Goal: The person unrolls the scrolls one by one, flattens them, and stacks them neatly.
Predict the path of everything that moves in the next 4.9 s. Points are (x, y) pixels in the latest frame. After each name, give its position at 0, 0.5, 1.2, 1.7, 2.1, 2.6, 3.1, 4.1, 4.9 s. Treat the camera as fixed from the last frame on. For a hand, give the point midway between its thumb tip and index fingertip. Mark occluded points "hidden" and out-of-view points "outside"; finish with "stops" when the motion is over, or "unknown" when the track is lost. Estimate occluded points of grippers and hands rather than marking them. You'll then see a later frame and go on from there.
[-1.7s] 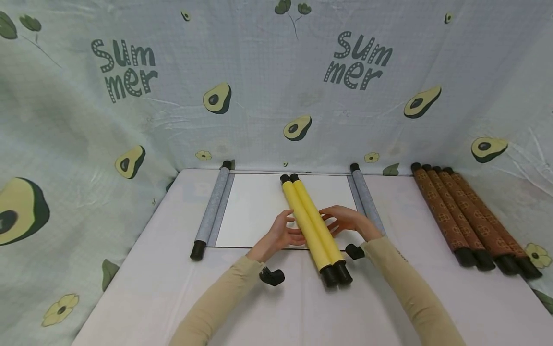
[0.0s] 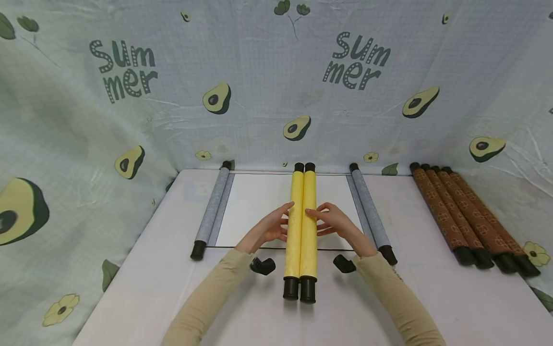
left hand: (289, 209) (291, 206) (292, 212) (291, 213) (286, 214) (282, 213) (277, 208) (279, 203) (280, 209)
right hand: (308, 212) (305, 211) (306, 213) (310, 212) (316, 211) (322, 207) (319, 211) (318, 210) (324, 213)

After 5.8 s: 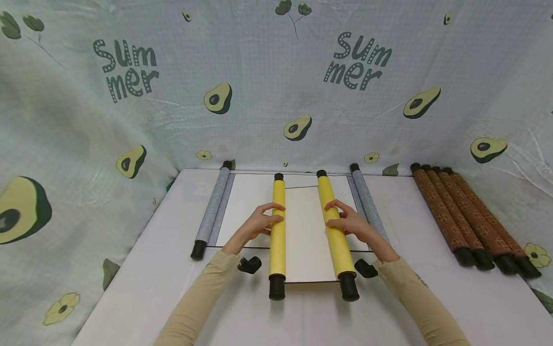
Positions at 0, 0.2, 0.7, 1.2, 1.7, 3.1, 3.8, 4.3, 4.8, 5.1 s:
left hand: (281, 214) (280, 214) (282, 213) (280, 214) (278, 214) (272, 211) (272, 212) (270, 215) stops
right hand: (322, 216) (323, 217) (323, 218) (324, 219) (329, 219) (332, 216) (333, 219) (337, 219) stops

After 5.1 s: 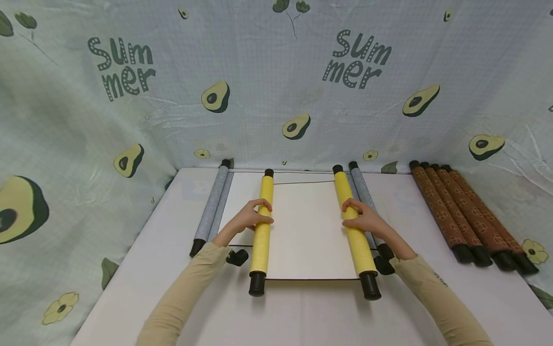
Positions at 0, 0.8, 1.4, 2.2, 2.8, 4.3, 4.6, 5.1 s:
left hand: (269, 216) (266, 216) (264, 217) (265, 217) (260, 219) (255, 219) stops
right hand: (340, 218) (342, 218) (345, 219) (349, 220) (353, 220) (360, 221) (362, 220) (365, 219)

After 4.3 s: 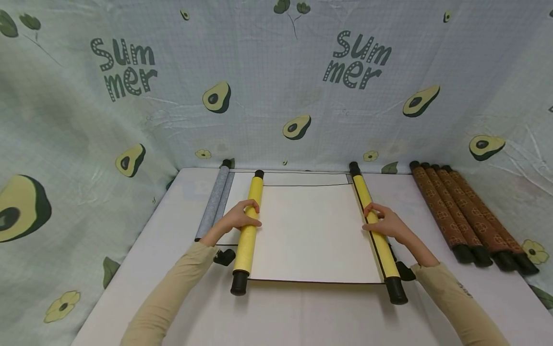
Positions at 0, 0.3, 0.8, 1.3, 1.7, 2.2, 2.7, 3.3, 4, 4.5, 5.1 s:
left hand: (256, 219) (255, 219) (255, 219) (252, 218) (251, 215) (248, 213) (247, 215) (247, 218) (244, 216) (242, 216) (239, 218)
right hand: (361, 221) (362, 220) (366, 219) (366, 219) (367, 218) (370, 216) (373, 216) (375, 220) stops

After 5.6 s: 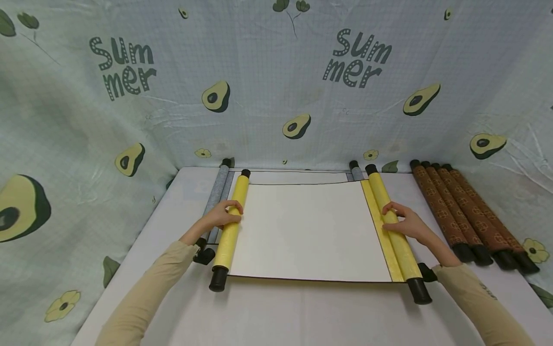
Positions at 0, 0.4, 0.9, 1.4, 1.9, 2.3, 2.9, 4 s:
left hand: (238, 217) (240, 219) (236, 218) (234, 216) (235, 216) (235, 217) (230, 215) (223, 217)
right hand: (379, 220) (381, 219) (383, 218) (384, 218) (386, 218) (387, 218) stops

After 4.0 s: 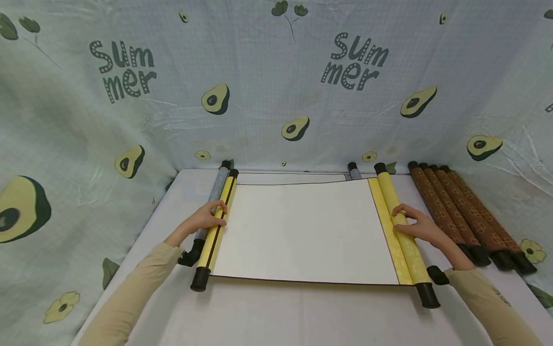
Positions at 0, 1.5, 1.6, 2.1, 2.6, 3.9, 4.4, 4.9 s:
yellow scroll with black ends: (308, 230) (306, 229) (306, 229) (306, 229) (308, 229) (305, 219) (305, 211) (303, 208)
left hand: (222, 219) (216, 219) (216, 219) (214, 219) (217, 222) (213, 208) (214, 202) (215, 198)
right hand: (389, 221) (392, 223) (392, 223) (393, 224) (392, 229) (390, 213) (390, 207) (388, 203)

